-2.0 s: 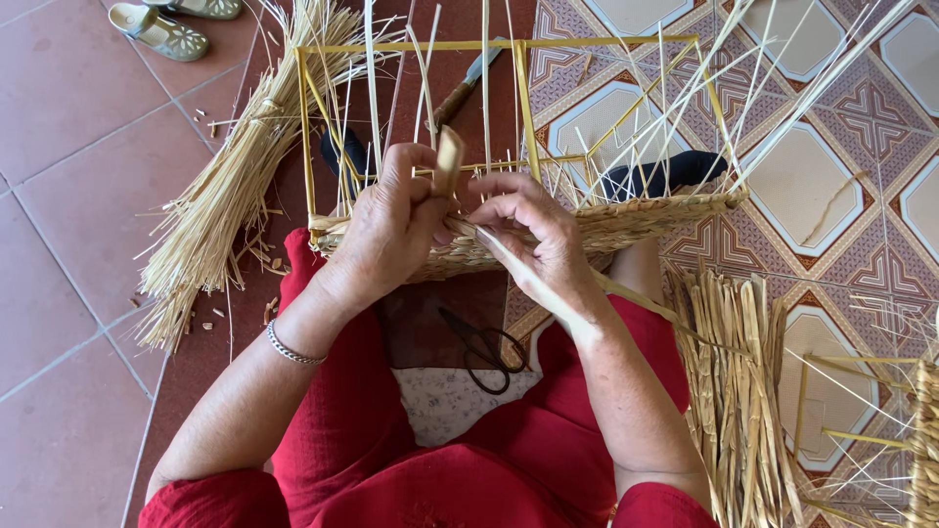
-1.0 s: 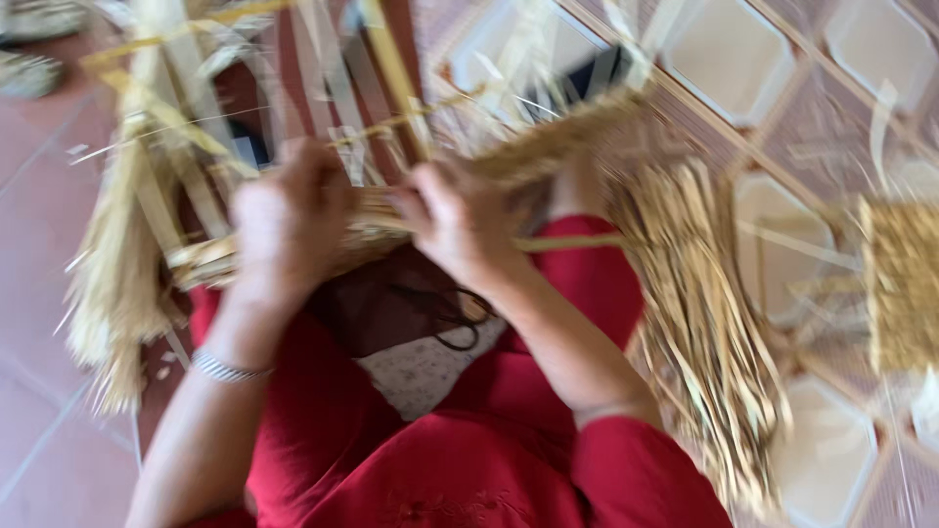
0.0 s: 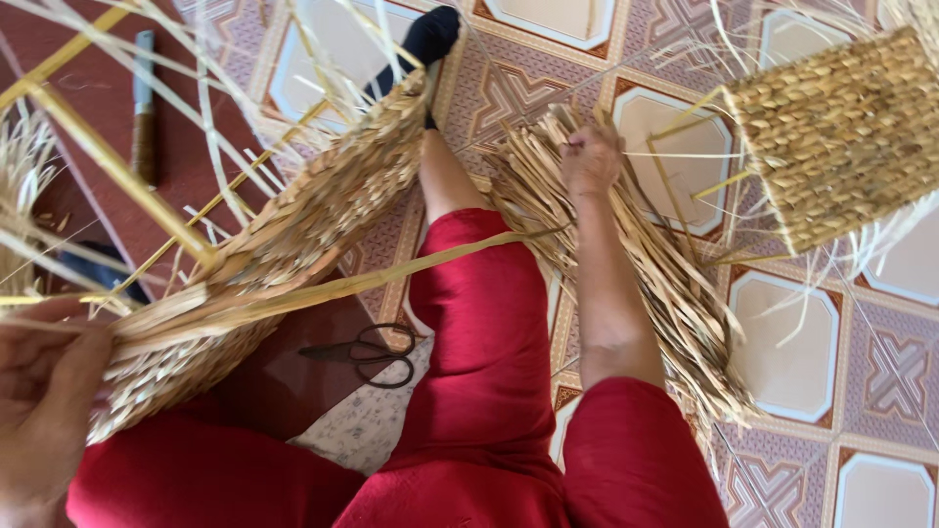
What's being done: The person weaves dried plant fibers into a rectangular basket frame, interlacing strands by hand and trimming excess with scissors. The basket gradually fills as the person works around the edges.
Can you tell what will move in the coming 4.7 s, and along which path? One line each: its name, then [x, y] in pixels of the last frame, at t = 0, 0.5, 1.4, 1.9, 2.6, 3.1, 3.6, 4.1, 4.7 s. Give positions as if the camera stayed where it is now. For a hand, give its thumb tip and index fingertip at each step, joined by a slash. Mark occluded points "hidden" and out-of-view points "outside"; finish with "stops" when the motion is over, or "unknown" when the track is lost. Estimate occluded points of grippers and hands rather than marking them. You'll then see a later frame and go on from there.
partly woven basket with yellow frame: [220, 205] [184, 203] [175, 189] [190, 192] [194, 189] [161, 207] [192, 195] [190, 189] [172, 189]
long dried fiber strand: [634, 242] [626, 223] [383, 200] [404, 221] [392, 193] [394, 209] [305, 190] [355, 208] [373, 197]
left hand: [98, 335]/[86, 322] [135, 308]/[112, 299] [182, 328]/[163, 327] [162, 266]/[114, 219] [206, 259]/[200, 256] [199, 309]/[183, 253] [237, 277]/[220, 270] [213, 264]/[186, 220] [193, 283]/[162, 288]
right hand: [566, 150]/[573, 145] [546, 127]/[560, 118] [201, 267]/[214, 254] [245, 281]/[237, 252] [263, 239]/[251, 237] [204, 258]/[188, 246] [261, 219]/[246, 207] [264, 192]/[241, 193] [223, 231]/[240, 218]

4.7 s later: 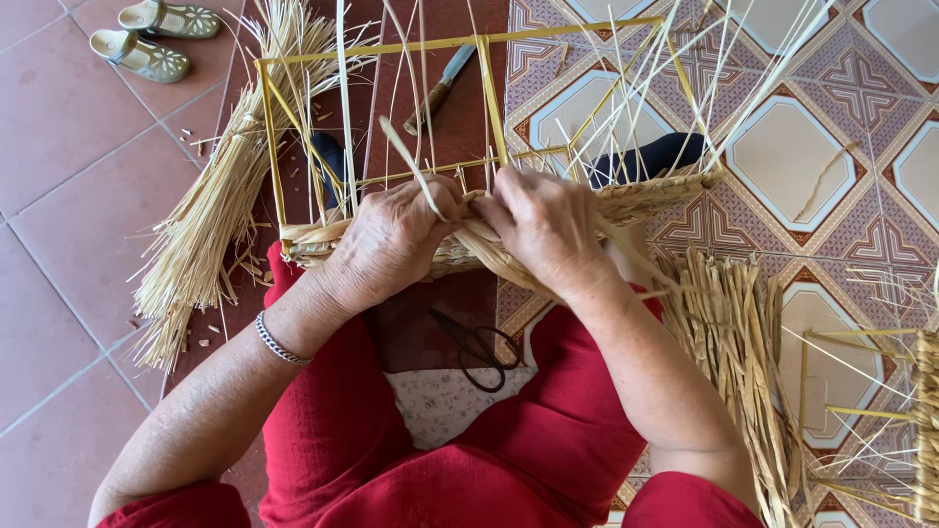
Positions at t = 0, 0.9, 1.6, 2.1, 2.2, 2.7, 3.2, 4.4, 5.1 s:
long dried fiber strand: [616, 238] [558, 233] [698, 203] [714, 216] [715, 213] [651, 195] [636, 213] [549, 217] [483, 60]
left hand: [456, 221]/[445, 213] [469, 202]/[489, 191] [480, 213]/[490, 203] [514, 241]/[488, 210] [512, 216]/[489, 202] [483, 215]/[478, 203] [482, 194]/[468, 184] [508, 215]/[503, 199] [483, 174]/[468, 161]
right hand: [480, 198]/[503, 196] [535, 246]/[545, 232] [534, 181]/[535, 161] [582, 210]/[639, 199] [592, 206]/[642, 209] [501, 191]/[522, 177] [501, 197]/[525, 187] [548, 187]/[546, 186] [493, 64]/[511, 81]

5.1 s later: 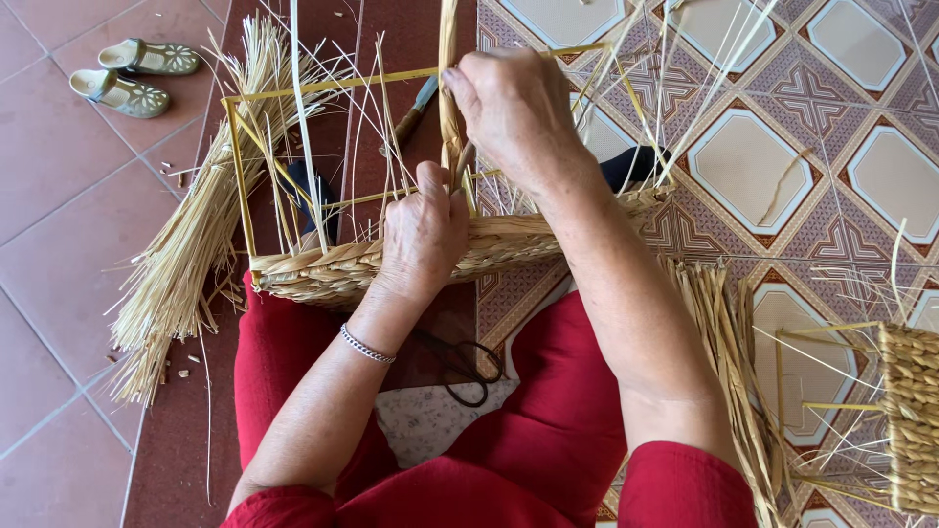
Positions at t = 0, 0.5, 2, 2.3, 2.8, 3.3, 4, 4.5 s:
partly woven basket with yellow frame: [455, 176] [457, 180] [442, 180] [444, 172] [437, 193] [434, 189] [435, 181] [438, 182]
long dried fiber strand: [449, 81] [445, 126] [501, 144] [492, 159] [518, 222] [635, 324] [600, 293] [525, 307]
left hand: [456, 192]/[440, 180] [473, 215]/[462, 226] [249, 262]/[269, 268] [237, 243]/[257, 259] [231, 235]/[236, 234] [409, 276]/[421, 245] [422, 274]/[437, 244] [447, 259]/[458, 237]
right hand: [459, 85]/[478, 100] [474, 177]/[462, 148] [576, 181]/[560, 184] [530, 232]/[535, 225] [582, 290]/[559, 280] [736, 355]/[715, 337] [638, 331]/[630, 333] [533, 321]/[552, 308]

